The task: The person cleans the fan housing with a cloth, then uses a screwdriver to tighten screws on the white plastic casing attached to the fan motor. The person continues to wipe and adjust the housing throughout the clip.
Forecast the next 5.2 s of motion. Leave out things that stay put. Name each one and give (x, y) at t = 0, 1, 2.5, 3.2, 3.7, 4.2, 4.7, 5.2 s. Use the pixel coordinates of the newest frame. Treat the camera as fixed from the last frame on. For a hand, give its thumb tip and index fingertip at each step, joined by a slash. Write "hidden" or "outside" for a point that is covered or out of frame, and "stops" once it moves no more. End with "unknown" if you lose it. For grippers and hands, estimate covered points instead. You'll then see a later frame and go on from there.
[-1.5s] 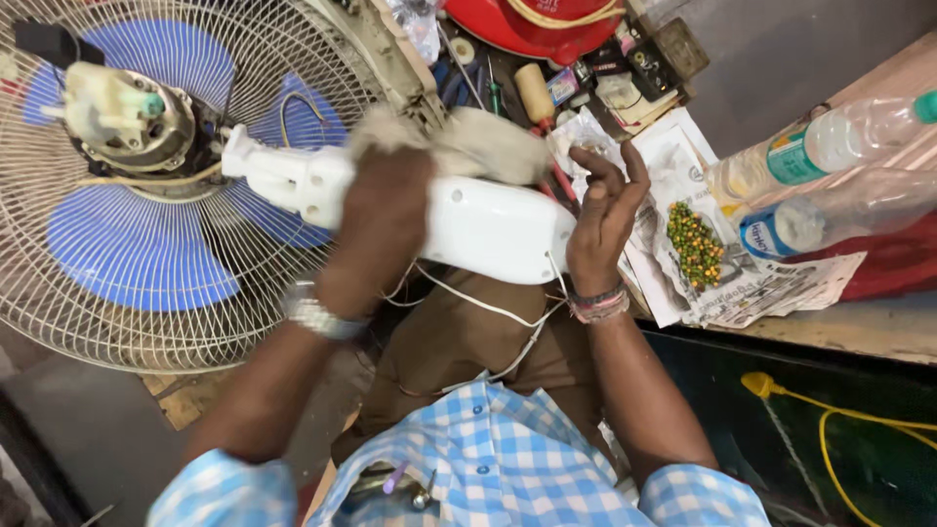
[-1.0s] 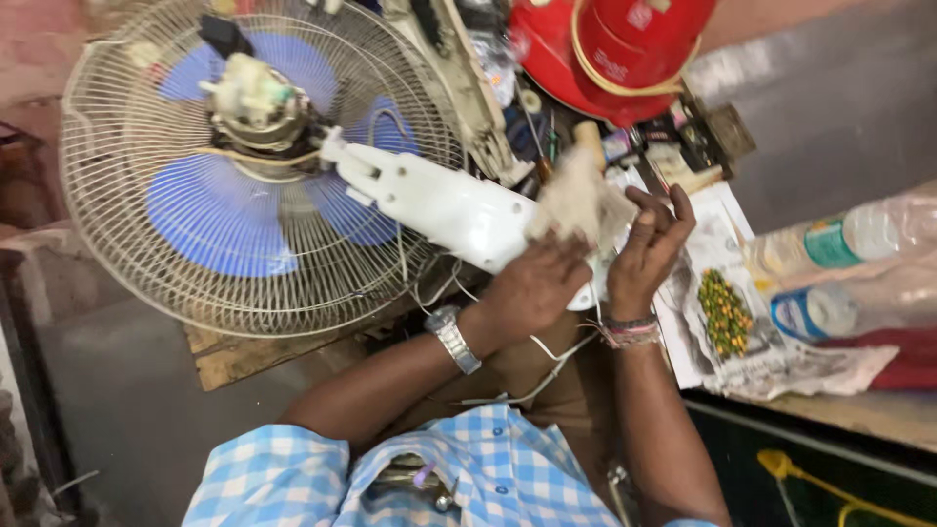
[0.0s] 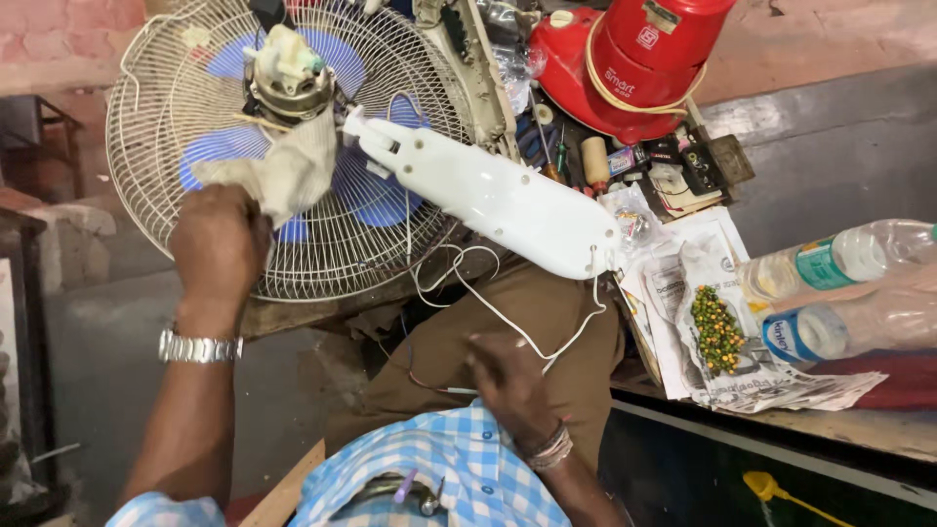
off-white cleaning cloth: (286, 173) (246, 194) stops
amber-handled screwdriver: (552, 171) (552, 188) (729, 194) (608, 208) (605, 159) (596, 133) (598, 128) (558, 129)
left hand: (265, 213)/(254, 205) (408, 210)/(375, 109) (412, 208)/(387, 120) (376, 151)/(380, 115) (383, 151)/(390, 120) (385, 151)/(392, 120) (391, 149)/(396, 118) (382, 144)/(386, 107)
right hand: (476, 357)/(480, 334) (582, 196)/(589, 178) (707, 196)/(792, 168) (604, 219)/(646, 175) (600, 152)/(639, 130) (615, 138)/(623, 106) (613, 135)/(617, 85) (567, 136)/(612, 66)

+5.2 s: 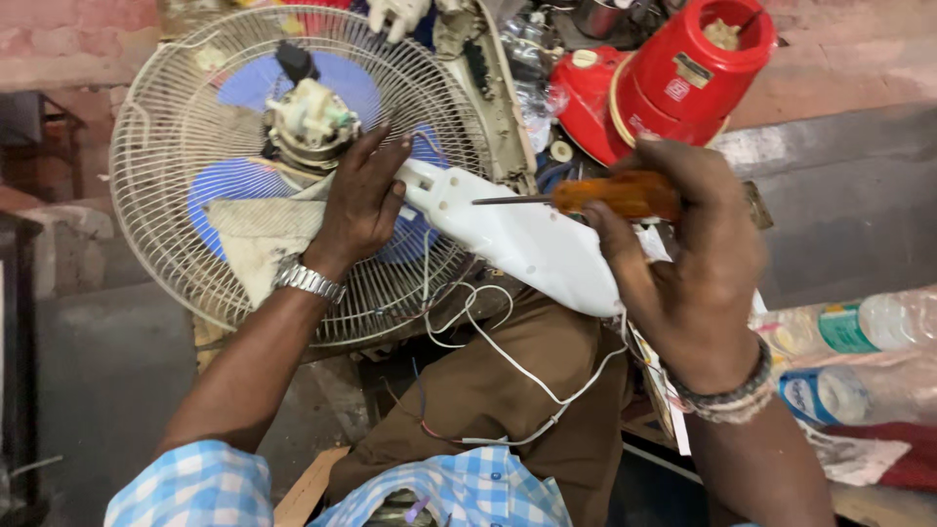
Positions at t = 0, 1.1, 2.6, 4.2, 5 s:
off-white cleaning cloth: (263, 239) (410, 161) (431, 219) (502, 254) (416, 167)
amber-handled screwdriver: (593, 196) (624, 219) (512, 86) (502, 98) (517, 82)
white plastic fan housing: (512, 234) (518, 227) (498, 216) (494, 197) (511, 205)
left hand: (400, 182)/(406, 146) (420, 192)/(421, 143) (462, 266)/(457, 224) (558, 299)/(562, 282) (367, 153)/(374, 133)
right hand: (607, 209)/(665, 152) (635, 228)/(696, 179) (501, 101)/(529, 37) (501, 86)/(515, 74) (506, 84)/(524, 61)

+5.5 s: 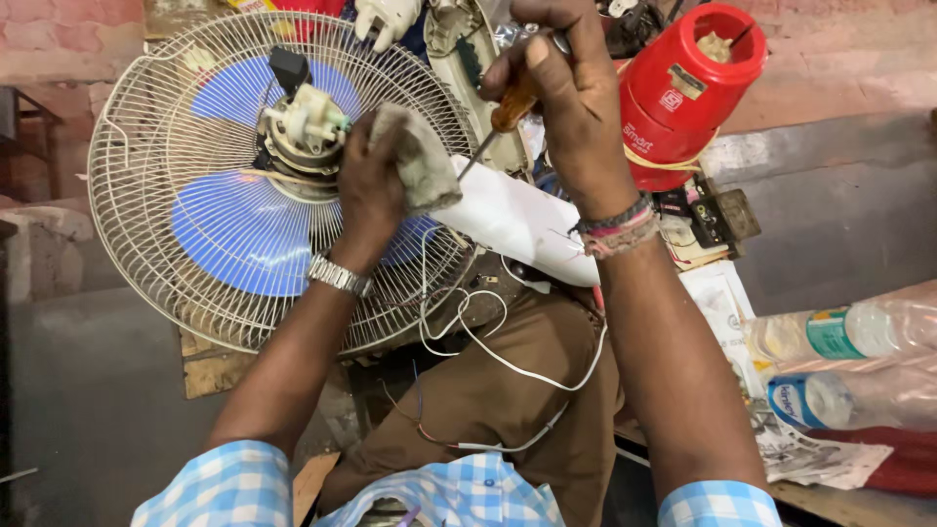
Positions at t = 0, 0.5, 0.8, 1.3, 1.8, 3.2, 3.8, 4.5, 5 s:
off-white cleaning cloth: (420, 161) (422, 163) (427, 172) (419, 197) (420, 201) (424, 197) (421, 201) (297, 261) (267, 298)
amber-handled screwdriver: (512, 108) (509, 124) (504, 126) (564, 232) (536, 262) (499, 233) (521, 238) (516, 354) (492, 399)
white plastic fan housing: (505, 217) (502, 214) (501, 217) (505, 238) (506, 235) (492, 223) (487, 214) (521, 240) (521, 240)
left hand: (392, 150)/(408, 128) (407, 190)/(429, 157) (399, 198)/(432, 152) (424, 233)/(436, 176) (422, 236)/(433, 180) (420, 231)/(433, 172) (418, 228)/(431, 169) (438, 329)/(418, 277) (374, 259)/(389, 260)
right hand: (536, 44)/(519, 24) (516, 91)/(521, 62) (496, 113)/(511, 48) (559, 251)/(601, 202) (537, 283)/(567, 252) (503, 269)/(481, 226) (510, 277)/(480, 232) (545, 369)/(533, 348) (496, 415)/(499, 379)

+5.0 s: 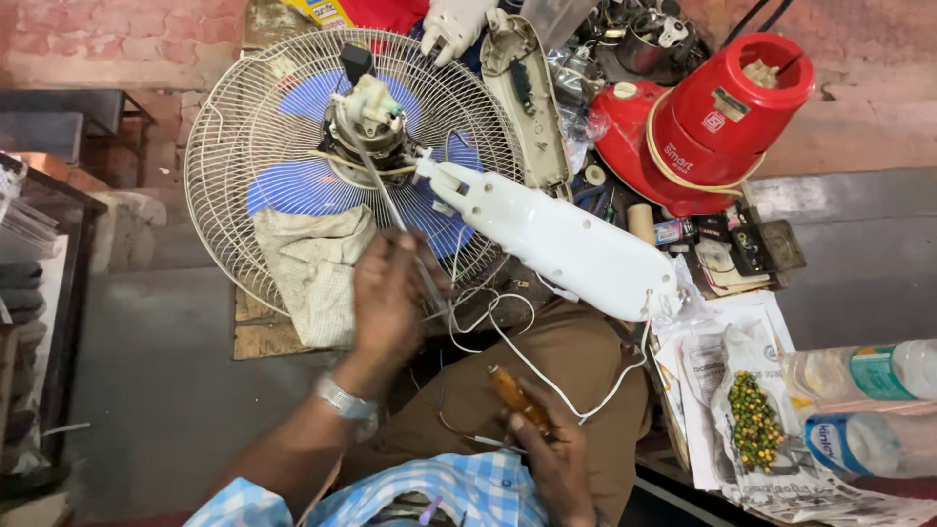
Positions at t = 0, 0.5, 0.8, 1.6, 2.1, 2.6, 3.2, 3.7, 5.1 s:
off-white cleaning cloth: (315, 268) (315, 268) (315, 268) (315, 268) (315, 268) (319, 280) (391, 187) (361, 200) (364, 199)
amber-handled screwdriver: (512, 395) (598, 337) (594, 341) (538, 381) (581, 370) (626, 368) (641, 373) (678, 352) (490, 224)
white plastic fan housing: (553, 242) (553, 242) (553, 242) (553, 242) (553, 242) (553, 242) (550, 234) (555, 232) (538, 213)
left hand: (415, 245)/(429, 248) (441, 311)/(449, 287) (430, 319)/(444, 293) (456, 361)/(469, 347) (469, 362)/(493, 347) (323, 281)/(339, 241) (474, 195)/(487, 164) (436, 183)/(450, 162) (444, 188)/(460, 173)
right hand: (515, 417)/(521, 383) (599, 361)/(616, 338) (600, 365)/(613, 339) (545, 399)/(546, 367) (598, 389)/(622, 359) (650, 379)/(671, 356) (663, 382)/(689, 362) (692, 365)/(749, 350) (476, 242)/(518, 241)

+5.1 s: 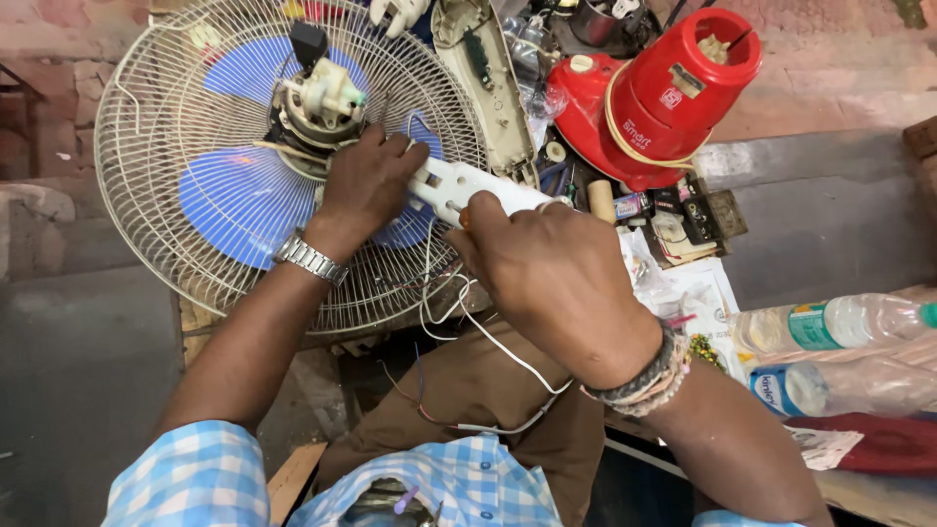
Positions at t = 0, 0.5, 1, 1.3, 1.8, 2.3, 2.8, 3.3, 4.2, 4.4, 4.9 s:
amber-handled screwdriver: (467, 218) (485, 210) (508, 235) (502, 218) (504, 223) (477, 230) (505, 202) (480, 202) (503, 206) (476, 203) (498, 207)
white plastic fan housing: (508, 199) (465, 186) (560, 238) (558, 238) (552, 232) (573, 238) (473, 190) (461, 191) (458, 186) (451, 190) (600, 232)
right hand: (453, 237)/(497, 234) (489, 244)/(461, 214) (483, 222)/(464, 208) (474, 207)/(458, 196) (469, 206)/(451, 206) (428, 242)/(455, 221) (492, 217)/(518, 193) (486, 214)/(514, 198) (486, 242)/(456, 199) (484, 212)/(490, 175) (498, 243)/(479, 212)

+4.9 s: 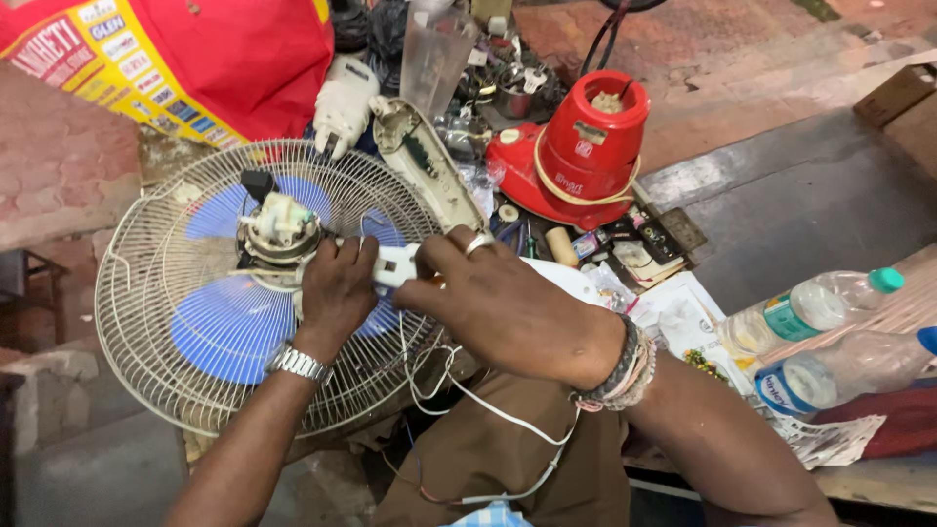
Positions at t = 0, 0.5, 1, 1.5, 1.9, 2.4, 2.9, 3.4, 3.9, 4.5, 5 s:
amber-handled screwdriver: (433, 283) (437, 282) (451, 278) (498, 294) (483, 268) (458, 266) (432, 260) (430, 257) (475, 262) (464, 268) (451, 266)
white plastic fan housing: (549, 278) (425, 268) (422, 267) (478, 283) (464, 287) (453, 283) (425, 274) (435, 279) (460, 287) (450, 286) (436, 282)
right hand: (442, 313)/(416, 291) (424, 310)/(433, 271) (453, 308)/(420, 286) (526, 330)/(511, 305) (504, 295)/(493, 270) (470, 290)/(464, 262) (428, 287)/(448, 268) (451, 275)/(442, 253) (473, 276)/(490, 247) (451, 275)/(488, 262) (432, 280)/(481, 272)

